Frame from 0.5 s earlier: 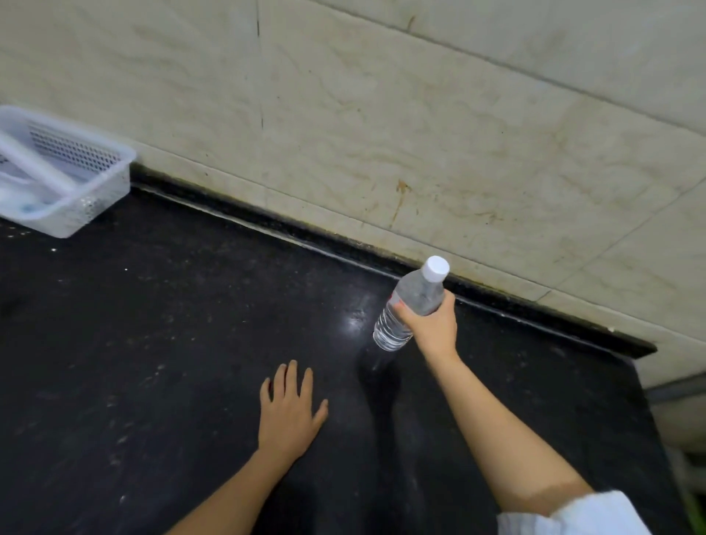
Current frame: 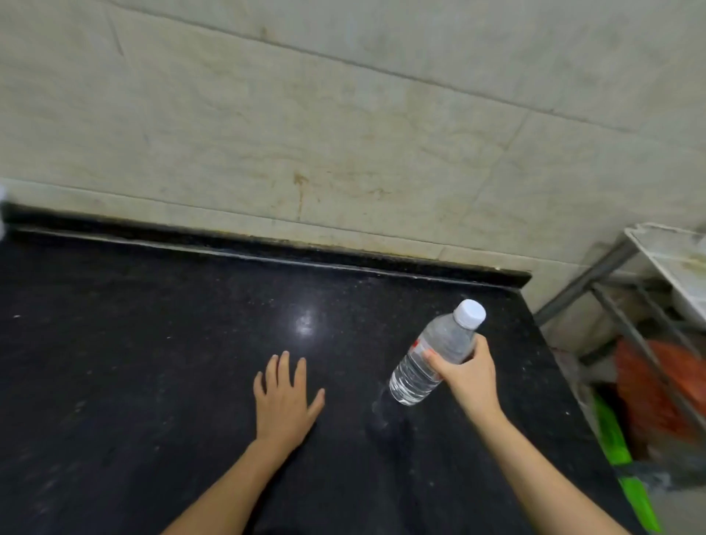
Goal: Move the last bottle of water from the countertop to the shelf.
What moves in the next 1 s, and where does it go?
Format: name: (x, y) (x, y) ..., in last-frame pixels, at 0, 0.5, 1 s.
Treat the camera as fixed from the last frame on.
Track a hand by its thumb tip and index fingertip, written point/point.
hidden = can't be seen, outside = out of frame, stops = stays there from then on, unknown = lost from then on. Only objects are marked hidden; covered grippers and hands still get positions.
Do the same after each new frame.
clear water bottle with white cap: (436, 354) outside outside
left hand: (315, 378)/(296, 383) outside outside
right hand: (420, 352)/(451, 333) outside outside

